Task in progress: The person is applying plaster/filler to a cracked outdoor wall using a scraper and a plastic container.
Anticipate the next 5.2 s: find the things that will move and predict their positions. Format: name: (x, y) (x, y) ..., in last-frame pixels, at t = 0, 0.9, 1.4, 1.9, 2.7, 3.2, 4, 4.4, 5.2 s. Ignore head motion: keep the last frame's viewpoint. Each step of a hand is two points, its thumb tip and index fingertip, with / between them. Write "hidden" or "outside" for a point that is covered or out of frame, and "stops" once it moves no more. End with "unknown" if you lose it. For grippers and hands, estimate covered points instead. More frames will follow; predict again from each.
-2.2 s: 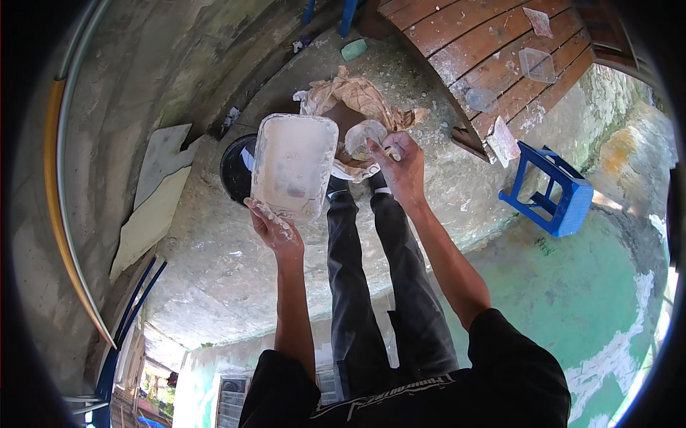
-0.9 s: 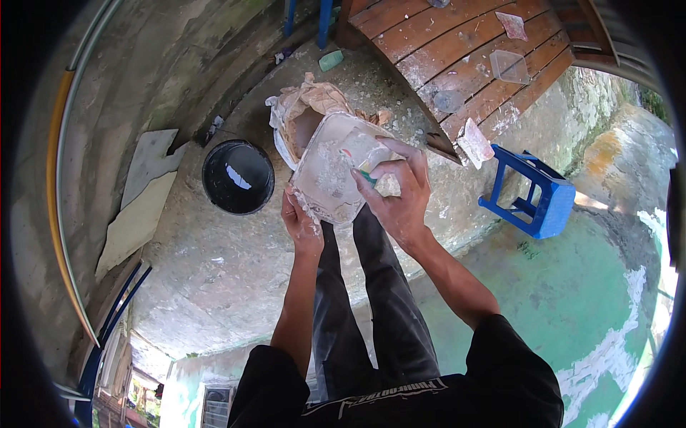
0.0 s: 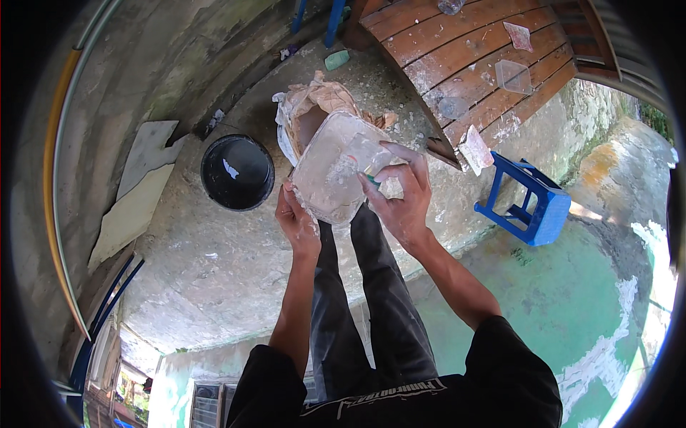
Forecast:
rectangular plastic tub of plaster: (337, 168) (317, 163) (284, 150) (239, 162) (226, 181) (227, 191) (223, 197) (232, 198) (225, 194)
clear plastic cup with green label: (368, 158) (402, 127) hidden hidden (342, 154) (373, 177) (366, 168) (314, 126) hidden
left hand: (289, 191)/(300, 176) (262, 184)/(281, 173) (230, 185)/(243, 165) (225, 196)/(213, 181) (216, 217)/(202, 200) (219, 229)/(203, 215) (233, 238)/(203, 228) (238, 239)/(211, 229) (216, 232)/(203, 219)
right hand: (362, 187)/(377, 183) (415, 138)/(419, 150) (317, 135)/(321, 128) (315, 127)/(323, 132) (346, 161)/(358, 164) (379, 181)/(387, 187) (369, 174)/(379, 177) (312, 135)/(314, 129) (320, 131)/(320, 134)

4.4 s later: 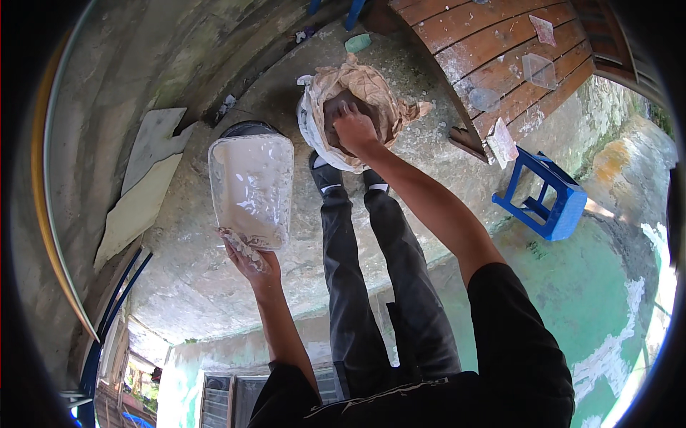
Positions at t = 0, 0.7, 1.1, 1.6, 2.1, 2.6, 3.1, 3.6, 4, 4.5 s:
rectangular plastic tub of plaster: (252, 192) (243, 187) (249, 179) (258, 185) (266, 192) (305, 179) (343, 176) (358, 175) (358, 177) (348, 177)
clear plastic cup with green label: (339, 113) hidden hidden (346, 116) (340, 125) (352, 181) (377, 177) (402, 181) (417, 168) (422, 161)
left hand: (259, 237)/(230, 226) (235, 230)/(219, 216) (255, 222)/(221, 210) unknown
right hand: (337, 122)/(339, 117) (342, 118)/(342, 121) (338, 118)/(341, 122) (340, 119)/(346, 114) (340, 130)/(351, 130) (360, 200)/(379, 196) (382, 200)/(400, 197) (403, 202)/(419, 205) (425, 190)/(442, 188) (438, 172)/(446, 178)

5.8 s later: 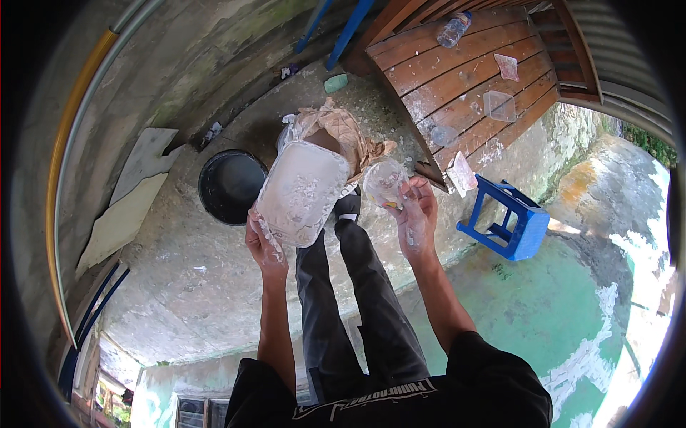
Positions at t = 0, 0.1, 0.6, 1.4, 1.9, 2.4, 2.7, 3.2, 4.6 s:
rectangular plastic tub of plaster: (301, 194) (299, 191) (292, 182) (349, 185) (330, 181) (332, 185) (321, 186) (263, 201) (275, 192)
clear plastic cup with green label: (386, 183) (389, 180) (409, 148) (433, 99) stops
bluish clear plastic cup: (444, 135) (444, 135) (444, 135) (444, 135) (439, 137) (431, 153) (430, 156) (438, 137) (444, 135)
left hand: (253, 217)/(267, 201) (248, 215)/(263, 199) (245, 205)/(252, 187) (314, 201)/(306, 187) (291, 200)/(286, 186) (280, 211)/(283, 194) (269, 214)/(283, 198) (233, 242)/(234, 225) (240, 227)/(235, 212)
right hand: (407, 186)/(408, 185) (406, 184)/(410, 183) (418, 143)/(421, 146) (451, 109)/(454, 110) (441, 142)/(445, 143) (435, 157)/(433, 159) (436, 159)/(435, 161) (443, 142)/(446, 145) (307, 205)/(309, 182)

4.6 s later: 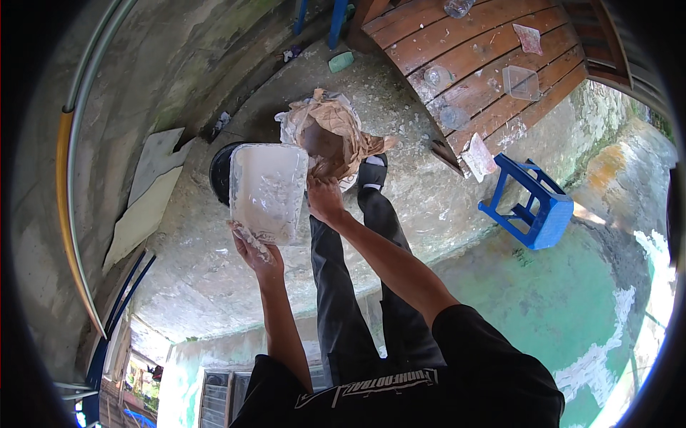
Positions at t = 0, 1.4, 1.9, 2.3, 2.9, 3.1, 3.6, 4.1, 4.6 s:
rectangular plastic tub of plaster: (268, 194) (286, 190) (311, 171) (300, 172) (271, 181) (247, 185) (249, 179) (232, 171) (251, 166)
clear plastic cup with green label: (436, 78) (429, 80) (343, 132) (301, 177) (286, 183) (300, 169) (306, 155) (310, 147) (313, 141)
left hand: (235, 233)/(232, 215) (239, 223)/(249, 208) (263, 195)/(278, 182) (260, 197)/(274, 183) (233, 214)/(244, 200) (216, 222)/(221, 207) (222, 212)/(210, 197) (210, 205)/(190, 191) (211, 195)/(208, 181)
right hand: (307, 197)/(307, 174) (435, 84)/(439, 88) (366, 143)/(379, 145) (336, 187)/(343, 186) (336, 164)/(360, 149) (325, 157)/(335, 140) (319, 145)/(319, 145) (298, 149)/(297, 149) (311, 140)/(317, 133)

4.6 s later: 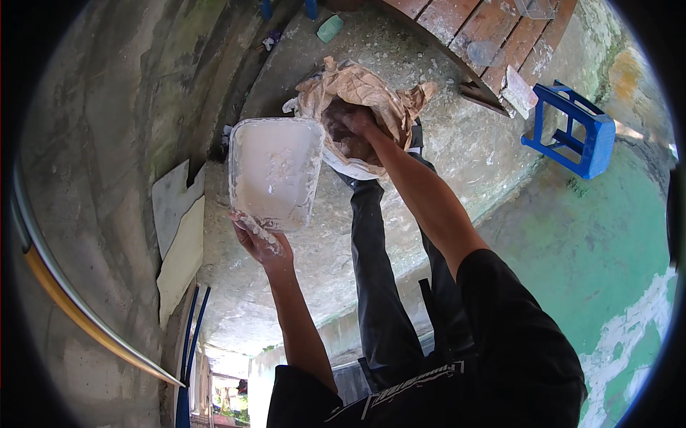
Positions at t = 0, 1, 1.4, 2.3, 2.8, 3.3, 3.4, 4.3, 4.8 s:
rectangular plastic tub of plaster: (274, 174) (326, 175) (339, 173) (350, 177) (381, 162) (436, 155) (425, 165) (499, 238) (604, 369)
clear plastic cup with green label: (337, 120) (386, 148) (388, 169) (479, 66) (443, 13) stops
flat plaster-covered scraper: (519, 92) (519, 92) (519, 92) (519, 92) (519, 92) (519, 92) (519, 92) (620, 202) outside
left hand: (240, 225)/(230, 209) (282, 225)/(294, 204) (295, 220)/(305, 196) (303, 230)/(315, 208) (343, 206)/(338, 179) (385, 191)/(382, 168) (383, 193)/(383, 171) (423, 271)/(432, 235) outside/(553, 407)
right hand: (330, 118)/(334, 108) (379, 167)/(392, 115) (391, 182)/(396, 126) (476, 62)/(466, 47) (441, 10)/outside (527, 108)/(535, 115) (521, 100)/(533, 101) (609, 227)/(602, 211) (584, 409)/(588, 424)

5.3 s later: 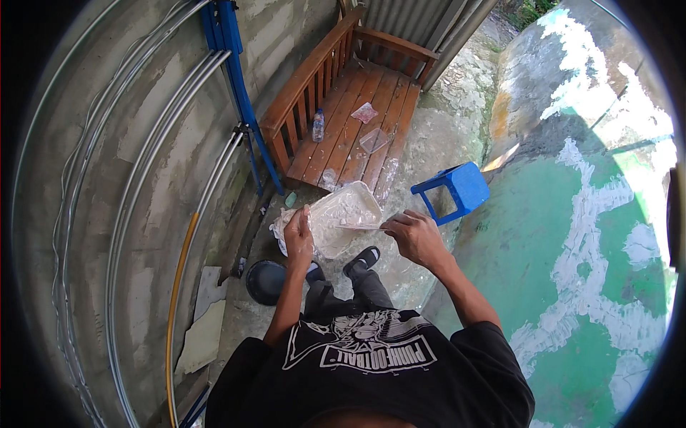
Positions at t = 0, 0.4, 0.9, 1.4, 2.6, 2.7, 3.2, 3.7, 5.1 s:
rectangular plastic tub of plaster: (343, 218) (347, 225) (348, 227) (340, 233) (329, 238) (328, 242) (324, 239) (328, 244) (328, 248)
flat plaster-covered scraper: (360, 225) (358, 239) (347, 218) (330, 235) (324, 251) (324, 237) (319, 263) (320, 244) (316, 234)
left hand: (304, 212)/(309, 211) (312, 215)/(315, 217) (313, 204)/(322, 211) (299, 209)/(314, 217) (284, 211)/(300, 223) (286, 214)/(301, 226) (280, 213)/(293, 228) (285, 215)/(301, 226) (282, 219)/(298, 226)
right hand: (395, 234)/(388, 228) (390, 242)/(386, 236) (381, 229)/(377, 222) (366, 237)/(357, 229) (363, 251)/(355, 241) (363, 240)/(355, 233) (358, 256)/(349, 249) (360, 247)/(353, 238) (352, 241)/(346, 231)

